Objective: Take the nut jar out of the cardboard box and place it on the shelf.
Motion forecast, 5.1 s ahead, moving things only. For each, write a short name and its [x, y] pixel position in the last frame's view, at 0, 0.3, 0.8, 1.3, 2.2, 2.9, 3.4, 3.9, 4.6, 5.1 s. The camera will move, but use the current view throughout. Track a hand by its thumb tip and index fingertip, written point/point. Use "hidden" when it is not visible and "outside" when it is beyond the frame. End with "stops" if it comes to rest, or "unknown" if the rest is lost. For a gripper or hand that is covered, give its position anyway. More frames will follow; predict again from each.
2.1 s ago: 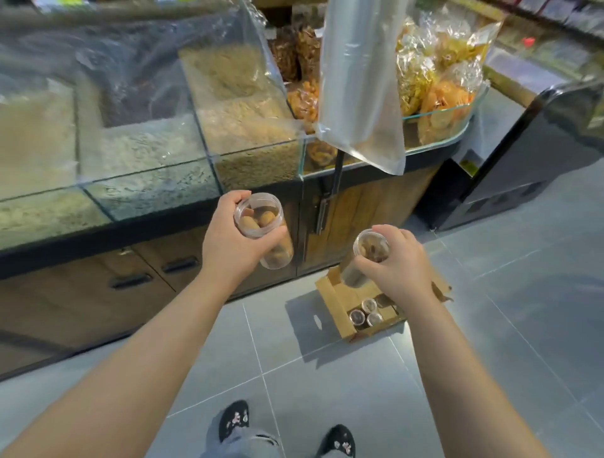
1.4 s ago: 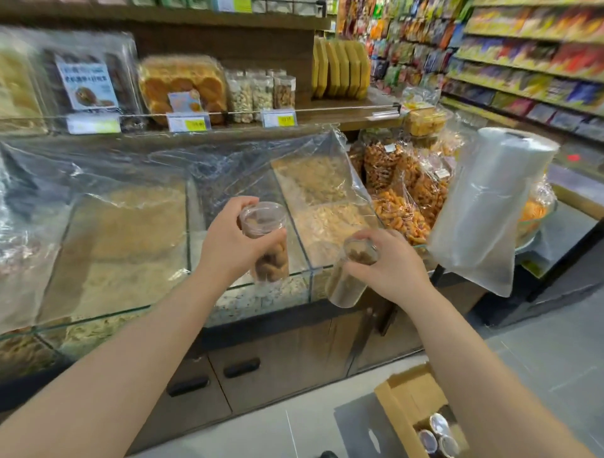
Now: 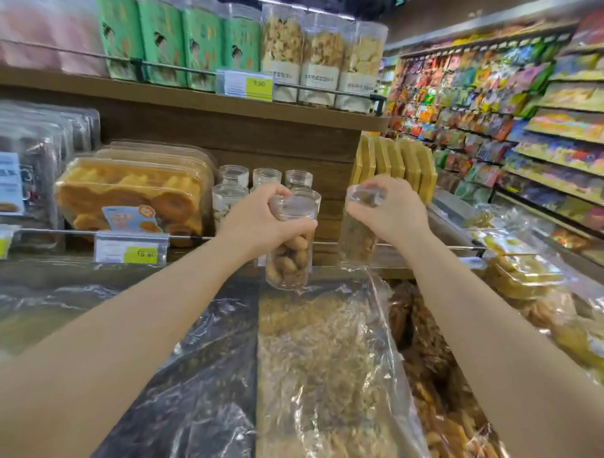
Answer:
clear jar of pale pecans: [292, 240] [306, 229] [331, 216] [335, 219] stops
clear jar of brown nuts: [360, 228] [336, 199] [329, 184] stops
left hand: [318, 220]/[295, 191] [326, 205]/[305, 181] [353, 200]/[336, 173] [357, 212]/[333, 204] [312, 403]/[313, 375] unknown
right hand: [348, 201]/[359, 184] [329, 180]/[332, 173] [346, 190]/[350, 169] [374, 199]/[374, 189] [399, 323]/[404, 306] unknown

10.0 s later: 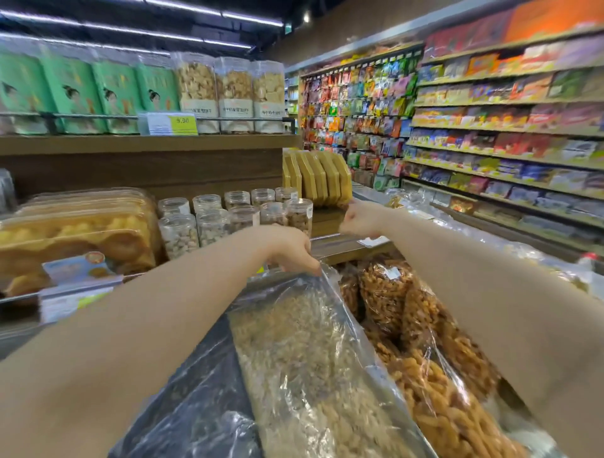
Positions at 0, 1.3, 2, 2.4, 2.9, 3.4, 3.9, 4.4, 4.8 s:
left hand: [321, 268]/[303, 265] outside outside outside outside outside outside unknown

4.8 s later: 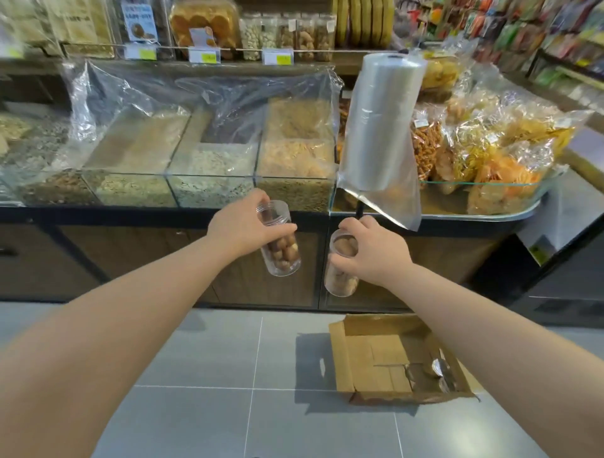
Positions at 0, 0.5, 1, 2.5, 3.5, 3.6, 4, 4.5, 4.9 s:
clear jar of round dark nuts: [278, 239] [229, 145] [235, 84] [330, 55] [347, 39] [346, 41] [346, 41] [346, 41] hidden
clear jar of pale oval nuts: [343, 264] [284, 166] [280, 93] [346, 25] [345, 18] [345, 18] [345, 18] hidden hidden
left hand: [298, 224]/[271, 200] [237, 125]/[223, 100] [241, 58]/[221, 42] [335, 21]/[333, 13] [343, 23]/[338, 23] [334, 28]/[330, 31] [294, 78]/[293, 78] [268, 180]/[274, 183] [305, 283]/[308, 282]
right hand: [326, 251]/[336, 220] [262, 142]/[278, 120] [264, 72]/[278, 59] [339, 19]/[341, 21] [366, 26]/[369, 27] [361, 26]/[363, 32] [315, 45]/[316, 51] [289, 154]/[293, 155] [352, 271]/[354, 268]

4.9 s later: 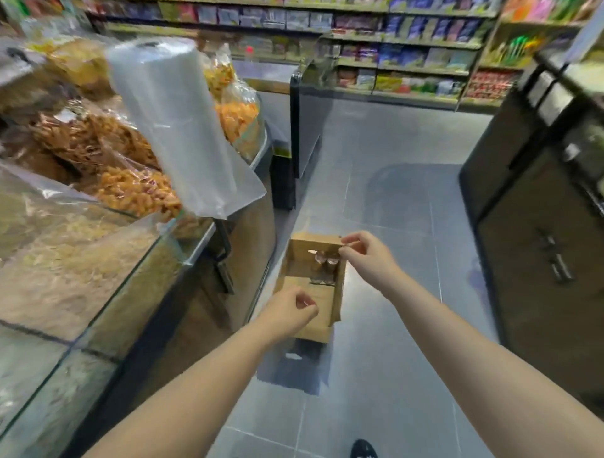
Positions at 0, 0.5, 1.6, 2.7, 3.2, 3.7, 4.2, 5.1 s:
clear jar of light brown pecans: [319, 262] [319, 262] [319, 262] [302, 273] [311, 254] [306, 263] [115, 282] outside
clear jar of dark brown nuts: [331, 264] [331, 264] [331, 253] [328, 268] [345, 248] [352, 242] [207, 245] outside
left hand: [319, 306]/[315, 304] [354, 266]/[353, 266] [320, 262]/[310, 253] [309, 272]/[298, 266] [319, 250]/[309, 244] [320, 253]/[301, 244] [119, 253]/[92, 258] outside
right hand: [338, 248]/[340, 244] [380, 233]/[378, 230] [330, 258]/[329, 248] [326, 272]/[325, 263] [341, 253]/[343, 242] [341, 243]/[331, 225] [180, 242]/[165, 207] outside

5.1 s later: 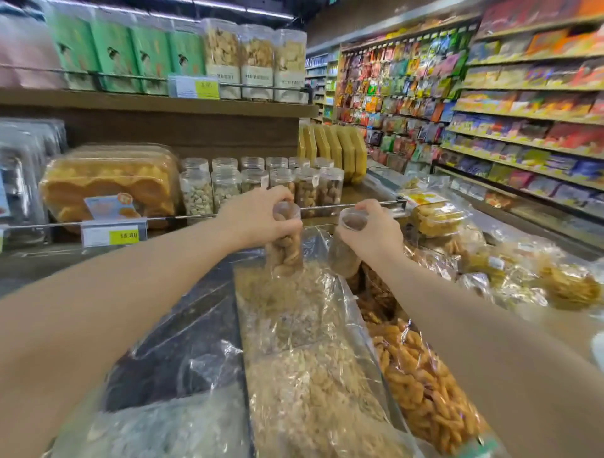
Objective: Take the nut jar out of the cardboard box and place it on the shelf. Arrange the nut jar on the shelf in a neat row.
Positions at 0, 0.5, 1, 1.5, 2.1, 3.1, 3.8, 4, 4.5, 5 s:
clear jar of light brown pecans: [284, 240] [310, 187] [331, 189] [355, 175] [347, 189] hidden hidden hidden hidden hidden
clear jar of dark brown nuts: [347, 243] [357, 181] [344, 166] hidden hidden hidden hidden hidden hidden hidden
clear jar of pistachios: [197, 195] [197, 195] [197, 195] [197, 195] [197, 195] [206, 206] stops
left hand: [304, 217]/[294, 196] [327, 165]/[324, 155] [347, 170]/[346, 162] [373, 157]/[361, 148] [312, 170]/[306, 159] [200, 179]/[209, 179] [201, 178]/[211, 170] [200, 179]/[212, 167] [202, 178]/[212, 170] [200, 183]/[211, 167]
right hand: [337, 222]/[353, 205] [349, 160]/[355, 156] [334, 165]/[337, 163] [378, 163]/[379, 160] [336, 156]/[335, 155] [196, 169]/[193, 163] [196, 169]/[193, 155] [204, 161]/[217, 152] [212, 166]/[220, 154] [209, 158]/[210, 146]

